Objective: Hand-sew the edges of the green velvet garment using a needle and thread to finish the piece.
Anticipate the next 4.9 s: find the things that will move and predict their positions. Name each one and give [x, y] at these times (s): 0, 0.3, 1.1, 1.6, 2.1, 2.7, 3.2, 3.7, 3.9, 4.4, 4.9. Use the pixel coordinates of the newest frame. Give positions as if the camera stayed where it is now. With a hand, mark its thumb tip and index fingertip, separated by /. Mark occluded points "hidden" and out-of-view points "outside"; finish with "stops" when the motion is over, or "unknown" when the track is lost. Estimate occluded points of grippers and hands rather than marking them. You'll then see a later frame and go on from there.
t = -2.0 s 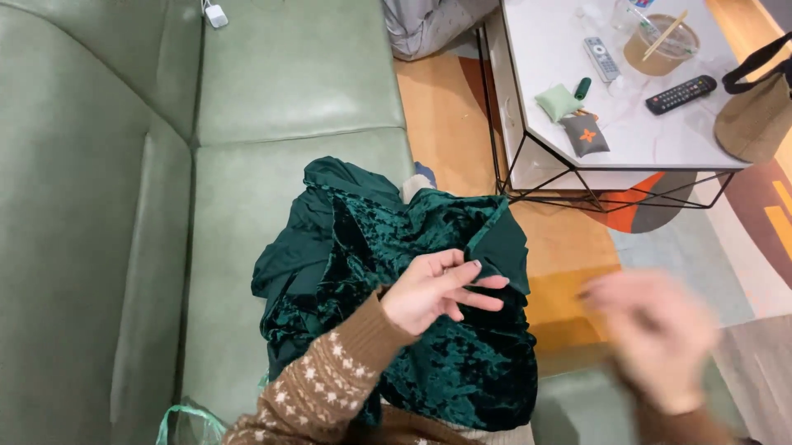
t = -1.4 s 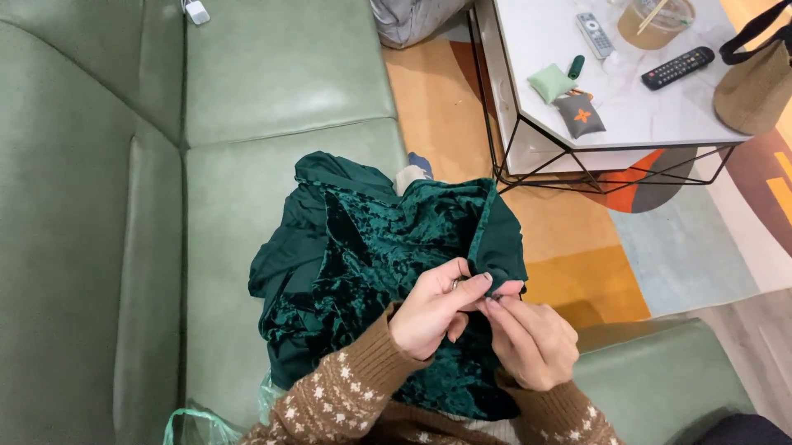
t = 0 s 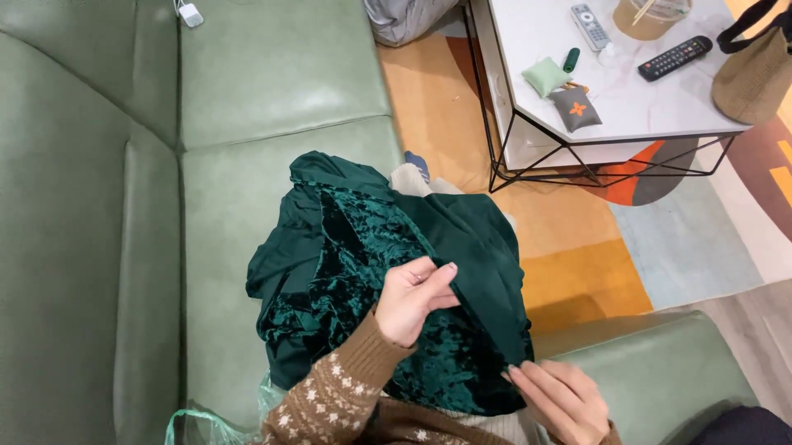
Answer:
left hand: [452, 269]/[441, 287] [426, 288]/[393, 253] [454, 307]/[453, 288] [452, 307]/[452, 288] [452, 310]/[448, 292] [452, 313]/[448, 289] [454, 315]/[445, 280] [442, 301]/[440, 282] [442, 304]/[439, 279] [445, 307]/[442, 284] [446, 310]/[442, 282]
right hand: [512, 386]/[514, 373] [505, 342]/[502, 343] [472, 322]/[469, 302] [471, 325]/[466, 304] [464, 326]/[465, 307] [459, 329]/[464, 313] [460, 324]/[465, 316] [459, 324]/[459, 307] [465, 319]/[457, 309] [454, 326]/[456, 310] [451, 327]/[457, 317]

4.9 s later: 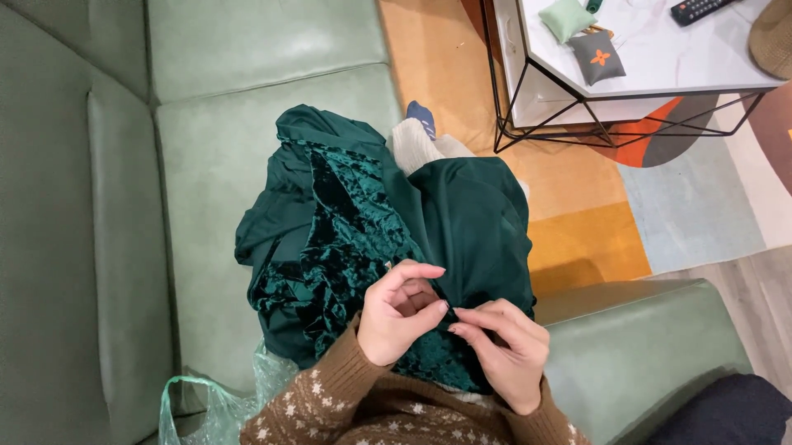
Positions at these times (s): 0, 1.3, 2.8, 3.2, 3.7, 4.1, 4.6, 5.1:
left hand: [447, 303]/[443, 274] [437, 295]/[439, 265] [440, 308]/[440, 266] [441, 304]/[431, 267] [431, 292]/[430, 264] [434, 298]/[435, 263] [431, 295]/[428, 264] [435, 301]/[430, 264]
right hand: [452, 323]/[459, 313] [461, 315]/[453, 301] [464, 316]/[452, 314] [458, 312]/[456, 307] [458, 313]/[445, 299] [463, 310]/[448, 302] [457, 317]/[447, 301] [457, 314]/[448, 305]

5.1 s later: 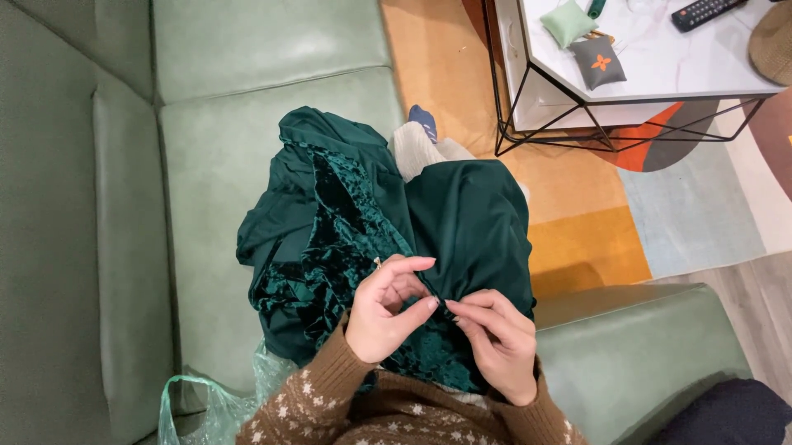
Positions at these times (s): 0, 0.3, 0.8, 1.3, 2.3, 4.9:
left hand: [436, 299]/[432, 262] [439, 301]/[436, 263] [438, 299]/[432, 269] [426, 287]/[424, 260] [432, 295]/[427, 264] [427, 264]/[436, 288]

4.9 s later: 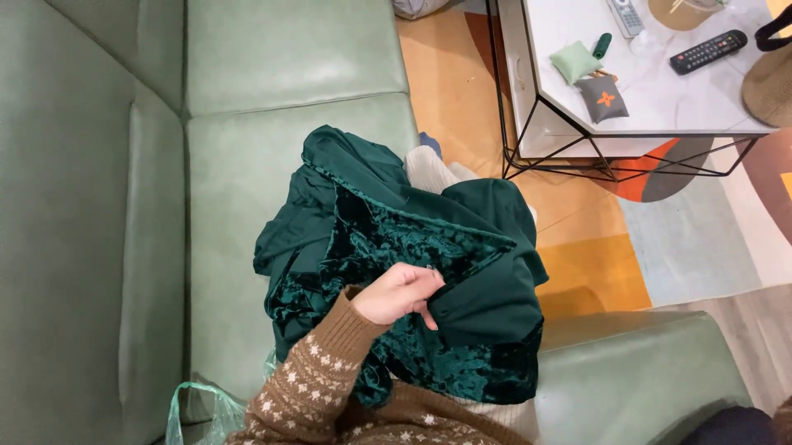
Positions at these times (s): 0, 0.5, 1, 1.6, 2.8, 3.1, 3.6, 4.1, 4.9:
green velvet garment: [396, 256] [396, 257] [382, 266] [395, 264] [390, 258] stops
left hand: [440, 277]/[449, 301] [447, 295]/[445, 299] [486, 299]/[495, 302] [411, 292]/[370, 261] [426, 314]/[418, 289] [427, 314]/[419, 293] [429, 316]/[420, 288] [431, 319]/[418, 284] [417, 310]/[410, 287]

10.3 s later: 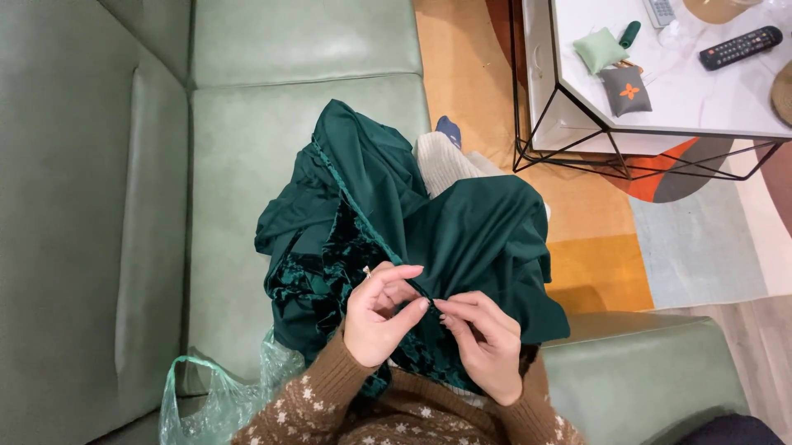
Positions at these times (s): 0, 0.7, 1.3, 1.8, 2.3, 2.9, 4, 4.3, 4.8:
sewing needle with thread: [433, 304] [431, 295] [427, 295] [428, 298] [427, 300] [428, 301] [431, 302] [431, 303] [453, 292]
left hand: [426, 301]/[420, 269] [422, 295]/[420, 271] [417, 293]/[413, 267] [416, 295]/[411, 267] [417, 297]/[412, 267] [420, 297]/[415, 267] [422, 298]/[416, 268] [423, 298]/[416, 262] [447, 294]/[454, 270]
right hand: [446, 312]/[437, 303] [454, 306]/[437, 293] [453, 306]/[435, 295] [456, 308]/[436, 298] [456, 310]/[437, 300] [463, 310]/[437, 301] [447, 310]/[436, 301] [449, 309]/[438, 302] [458, 295]/[461, 289]

